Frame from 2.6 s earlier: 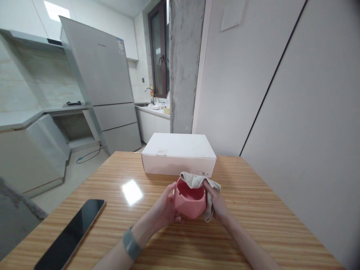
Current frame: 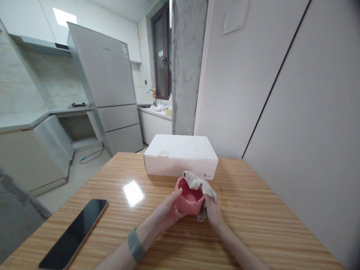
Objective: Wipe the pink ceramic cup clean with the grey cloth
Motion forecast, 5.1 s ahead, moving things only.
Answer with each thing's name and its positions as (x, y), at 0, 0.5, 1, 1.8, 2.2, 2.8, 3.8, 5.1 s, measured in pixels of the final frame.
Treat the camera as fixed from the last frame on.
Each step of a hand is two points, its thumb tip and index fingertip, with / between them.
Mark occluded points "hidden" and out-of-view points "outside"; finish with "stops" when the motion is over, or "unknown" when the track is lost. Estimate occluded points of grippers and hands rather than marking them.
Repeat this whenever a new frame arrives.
pink ceramic cup: (189, 197) (197, 211) (193, 198) (187, 193) (189, 190) (184, 191) (184, 194) (198, 191)
grey cloth: (204, 189) (206, 187) (210, 189) (205, 189) (209, 186) (202, 188) (202, 193) (214, 185)
left hand: (181, 187)/(190, 187) (184, 194)/(195, 198) (180, 186)/(190, 192) (186, 192)/(183, 178) (176, 184)/(188, 183) (175, 182)/(183, 182) (186, 192)/(180, 183) (182, 187)/(184, 180)
right hand: (202, 186)/(197, 183) (207, 182)/(200, 187) (207, 182)/(200, 179) (201, 189)/(196, 183) (211, 178)/(202, 177) (200, 192)/(198, 186) (200, 195)/(199, 189) (211, 186)/(206, 184)

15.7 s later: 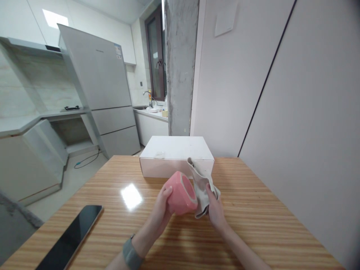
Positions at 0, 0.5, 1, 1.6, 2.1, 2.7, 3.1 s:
pink ceramic cup: (180, 193) (183, 195) (183, 196) (183, 194) (172, 189) (196, 197) (241, 200)
grey cloth: (202, 187) (199, 194) (198, 207) (202, 198) (205, 195) (260, 254) (262, 257)
left hand: (173, 186)/(177, 181) (185, 198)/(174, 177) (190, 209)/(176, 173) (190, 211)/(172, 174) (180, 196)/(162, 171) (204, 209)/(189, 175) (256, 215)/(235, 178)
right hand: (205, 182)/(201, 181) (198, 182)/(187, 182) (194, 183)/(183, 183) (198, 182)/(190, 182) (213, 185)/(203, 184) (260, 233)/(256, 219) (262, 235)/(259, 210)

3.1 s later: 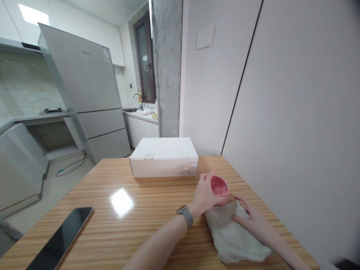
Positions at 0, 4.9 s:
pink ceramic cup: (218, 189) (183, 184)
grey cloth: (234, 233) (231, 226)
left hand: (229, 199)/(215, 171) (186, 192)/(173, 170)
right hand: (234, 216)/(233, 197) (193, 226)/(187, 245)

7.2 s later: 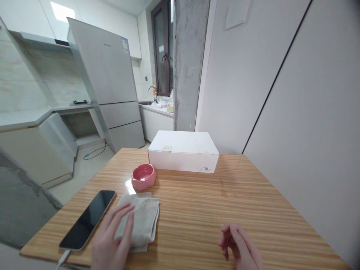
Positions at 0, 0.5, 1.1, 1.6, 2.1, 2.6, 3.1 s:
left hand: (135, 216)/(135, 208) (191, 227)/(194, 242) (192, 229)/(195, 244) stops
right hand: (231, 228)/(223, 234) (193, 228)/(193, 243) (197, 228)/(197, 245) stops

